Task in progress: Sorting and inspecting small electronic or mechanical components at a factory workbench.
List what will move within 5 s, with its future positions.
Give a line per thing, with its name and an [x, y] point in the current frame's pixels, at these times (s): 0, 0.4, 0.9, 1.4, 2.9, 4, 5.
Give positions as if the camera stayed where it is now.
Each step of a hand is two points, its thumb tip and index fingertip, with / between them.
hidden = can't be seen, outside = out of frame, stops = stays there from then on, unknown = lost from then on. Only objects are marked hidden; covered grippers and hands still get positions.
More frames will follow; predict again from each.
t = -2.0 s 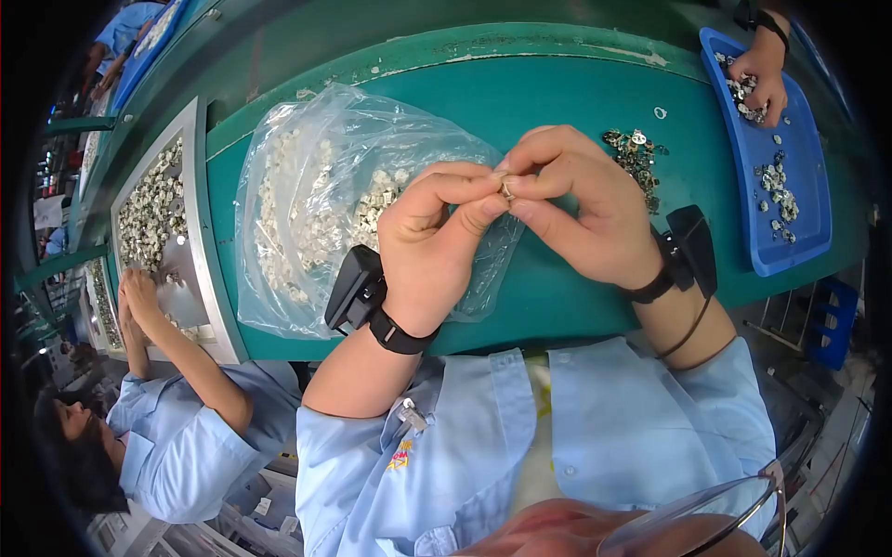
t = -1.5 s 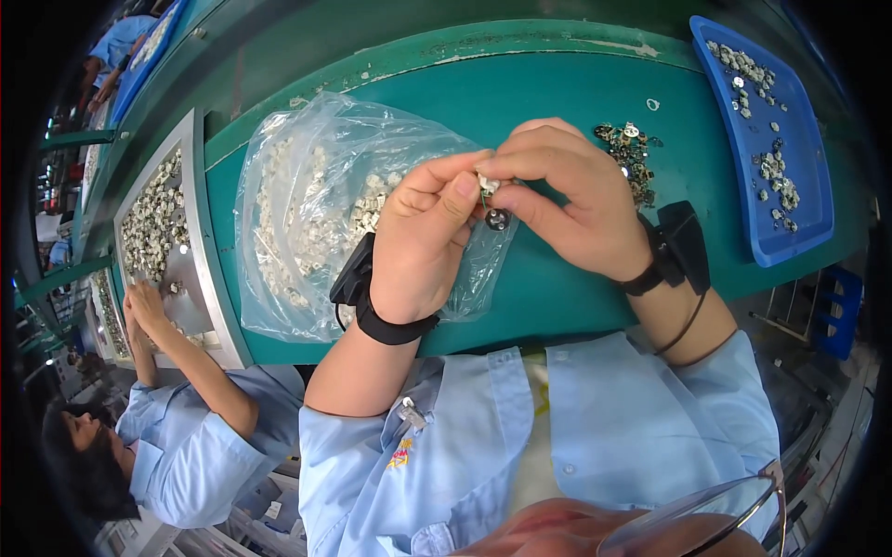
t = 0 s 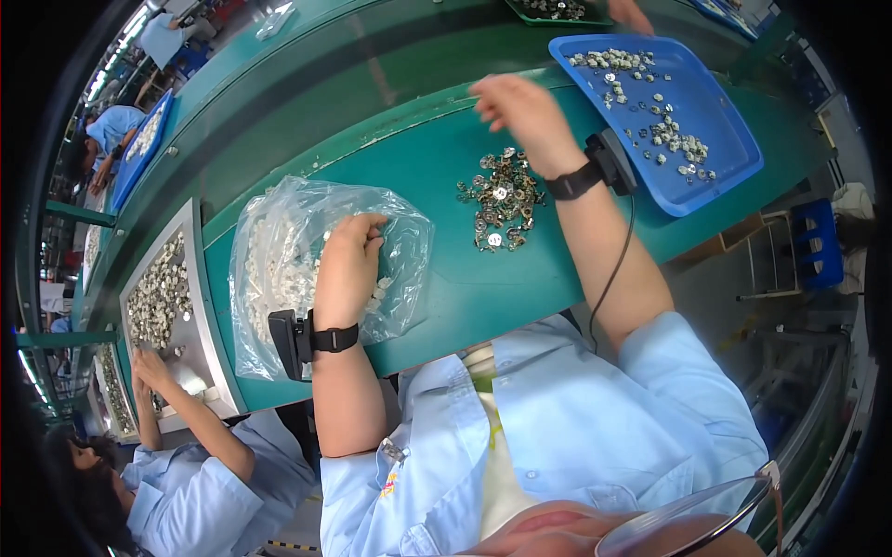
small metal disc contact part: hidden hidden hidden [440, 185] [425, 187] [409, 205] [399, 202]
left hand: [391, 244]/[382, 225] [370, 239]/[361, 225] [389, 230]/[387, 218] [440, 201]/[436, 183] [425, 212]/[418, 191] [408, 210]/[410, 197] [385, 201]/[403, 196]
right hand: [483, 87]/[474, 91] [463, 188]/[460, 169] [465, 177]/[464, 167] [448, 185]/[424, 170] [436, 195]/[438, 198] [430, 217]/[423, 209] [416, 259]/[409, 243]

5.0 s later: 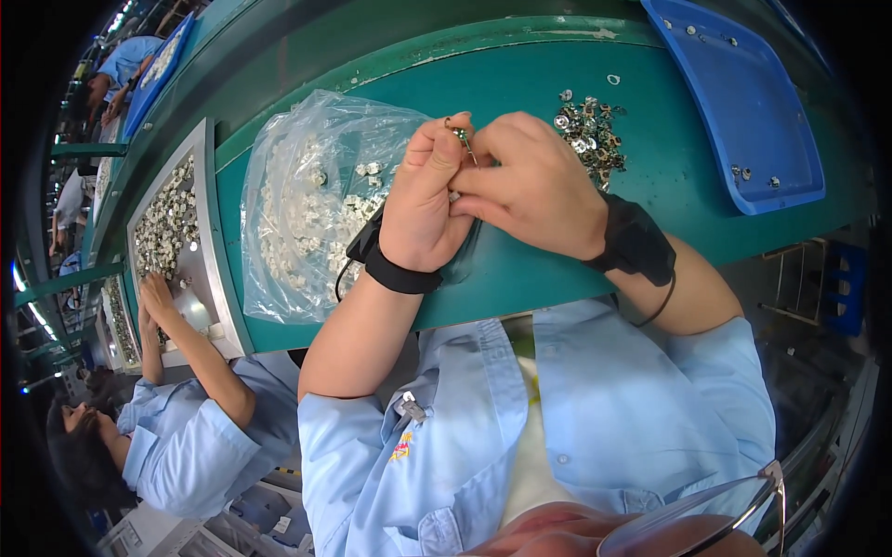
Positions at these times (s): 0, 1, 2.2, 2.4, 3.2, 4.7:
small metal disc contact part: [460, 135] [467, 143] [457, 124] [455, 121] [487, 163] [491, 171]
small white plastic housing: hidden [501, 125] [533, 228] [533, 228] [601, 240] [496, 139]
left hand: [442, 132]/[465, 128] [458, 141]/[479, 123] [484, 147]/[488, 133] [448, 123]/[456, 114] [483, 145]/[483, 131] [480, 157]/[473, 141]
right hand: [469, 205]/[464, 186] [514, 130]/[493, 114] [501, 135]/[489, 119] [528, 178]/[519, 155] [591, 257]/[590, 230] [509, 148]/[497, 128]

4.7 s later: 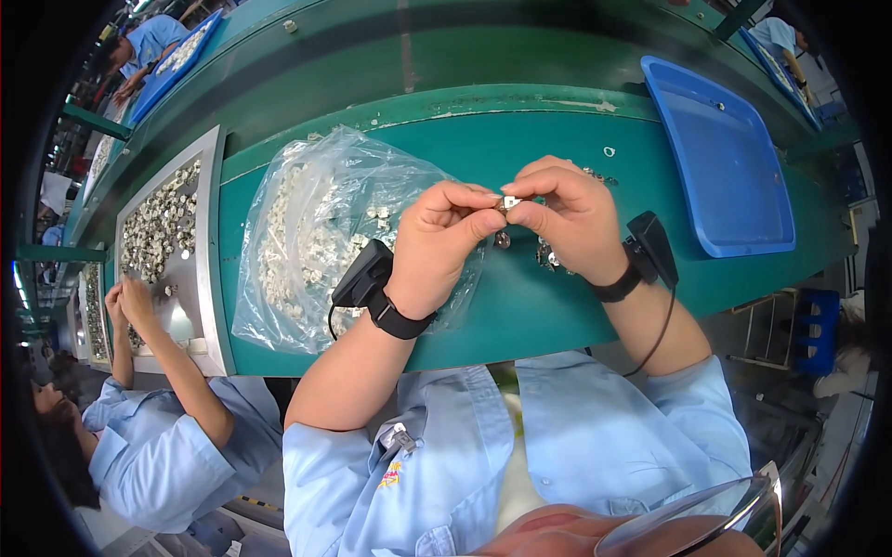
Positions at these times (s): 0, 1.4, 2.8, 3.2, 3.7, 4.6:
small metal disc contact part: [502, 230] [502, 239] [503, 244] [496, 238] [503, 250] [488, 218]
small white plastic housing: [510, 202] [519, 204] [500, 219] [499, 208] [505, 213] [494, 207]
left hand: [493, 216]/[489, 200] [492, 215]/[492, 201] [493, 225]/[486, 212] [492, 217]/[489, 207] [494, 221]/[494, 213] [477, 203]/[487, 209]
right hand: [517, 210]/[510, 191] [514, 226]/[529, 199] [513, 226]/[511, 217] [511, 226]/[517, 210] [514, 231]/[520, 219] [508, 224]/[505, 202]

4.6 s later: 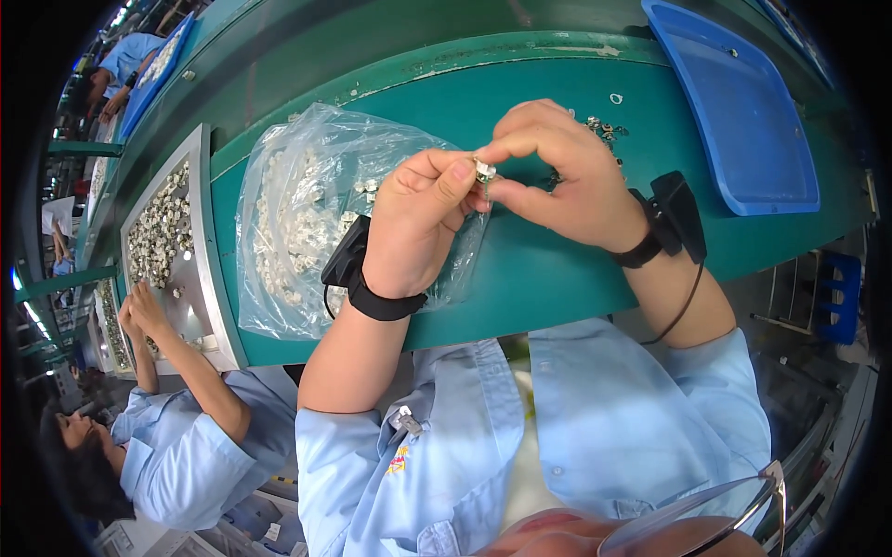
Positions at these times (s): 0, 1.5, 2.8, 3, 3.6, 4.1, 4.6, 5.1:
small metal disc contact part: [484, 181] [496, 195] [788, 135] stops
small white plastic housing: [484, 170] [489, 191] [792, 143] stops
left hand: [462, 168]/[476, 173] [471, 183]/[491, 178] [414, 198]/[407, 167] [402, 190]/[398, 166] [449, 175]/[455, 160] [500, 192]/[503, 167] [484, 179]/[487, 172] [495, 189]/[494, 180]
right hand: [502, 187]/[494, 163] [497, 203]/[483, 174] [550, 161]/[549, 148] [552, 142]/[554, 134] [555, 120]/[537, 102] [524, 143]/[500, 131] [517, 160]/[495, 144] [526, 158]/[502, 144]

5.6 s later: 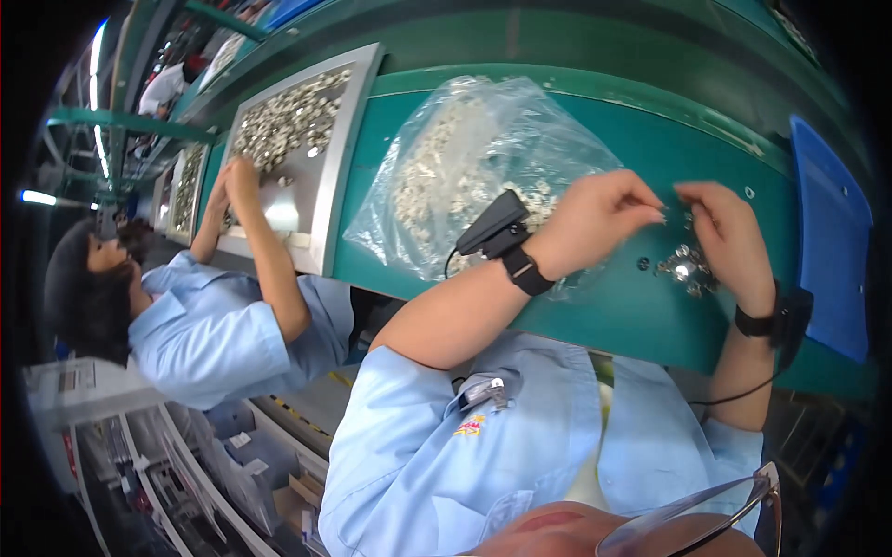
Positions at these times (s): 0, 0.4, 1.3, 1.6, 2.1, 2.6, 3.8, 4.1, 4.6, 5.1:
small metal disc contact part: [669, 218] [670, 215] [661, 197] [650, 186] [648, 178] [659, 199] stops
small white plastic housing: hidden hidden hidden hidden [644, 212] [673, 204] [663, 201] [665, 202] [673, 198] [663, 203]
left hand: [649, 217]/[651, 206] [652, 213]/[655, 199] [652, 201]/[649, 192] [648, 195]/[649, 185] [640, 187]/[639, 179] [648, 198]/[654, 184] [634, 201]/[643, 186] [634, 199]/[641, 188] [634, 200]/[639, 187] [635, 206]/[637, 191]
right hand: [695, 211]/[684, 192] [667, 231]/[662, 211] [656, 216]/[671, 219] [642, 230]/[655, 216] [655, 218]/[659, 205] [667, 209]/[674, 197] [652, 216]/[660, 202] [657, 216]/[662, 198] [665, 213]/[670, 197] [652, 220]/[662, 206]

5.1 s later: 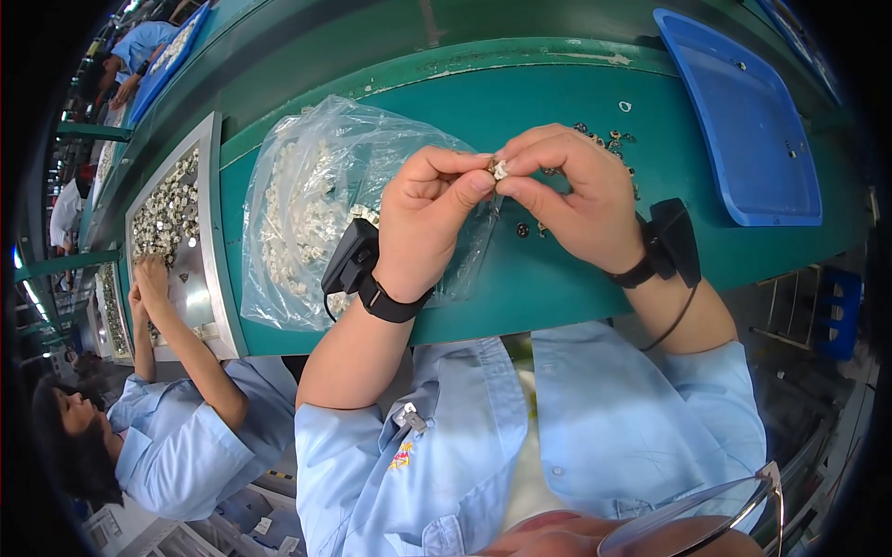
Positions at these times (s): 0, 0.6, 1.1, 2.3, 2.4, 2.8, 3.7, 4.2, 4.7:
small metal disc contact part: [492, 167] [497, 187] [487, 198] [760, 148] stops
small white plastic housing: [500, 170] [500, 180] [491, 170] [769, 153] stops
small dark metal disc part: [523, 230] [523, 230] [523, 230] [523, 230] [523, 230] hidden hidden [523, 169] [501, 161]
left hand: [485, 180]/[482, 161] [492, 192]/[489, 175] [478, 172]/[486, 163] [454, 202]/[449, 177] [455, 207]/[450, 183] [437, 208]/[428, 194] [463, 168]/[462, 148] [504, 191]/[503, 165] [494, 174]/[494, 161]
right hand: [511, 186]/[515, 167] [515, 202]/[513, 184] [507, 203]/[499, 172] [717, 65]/[691, 51] [639, 65]/[616, 56] [532, 230]/[528, 214] [535, 222]/[533, 215] [529, 148]/[517, 133] [515, 173]/[513, 156]

